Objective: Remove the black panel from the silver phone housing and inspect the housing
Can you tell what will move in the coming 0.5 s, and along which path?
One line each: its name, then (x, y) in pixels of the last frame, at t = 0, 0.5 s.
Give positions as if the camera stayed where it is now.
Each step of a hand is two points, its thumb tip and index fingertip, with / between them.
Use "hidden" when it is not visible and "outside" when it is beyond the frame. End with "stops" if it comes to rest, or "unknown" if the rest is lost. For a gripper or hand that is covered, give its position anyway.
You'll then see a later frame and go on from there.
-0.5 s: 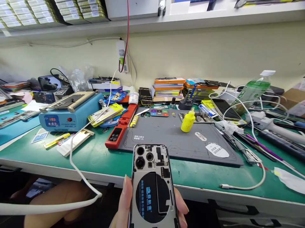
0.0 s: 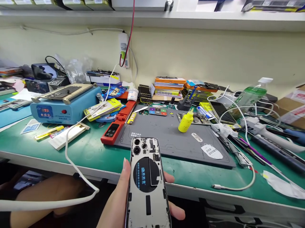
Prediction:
left hand: (134, 157)/(167, 162) (159, 183)/(158, 158)

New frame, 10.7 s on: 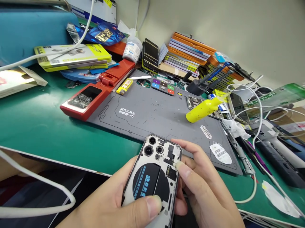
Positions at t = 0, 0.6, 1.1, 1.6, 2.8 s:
left hand: (163, 198)/(165, 164) (141, 166)/(163, 156) (124, 188)/(169, 181) unknown
right hand: (179, 159)/(174, 143) (173, 161)/(172, 140) (176, 160)/(172, 139) (176, 156)/(172, 137) (175, 159)/(171, 138)

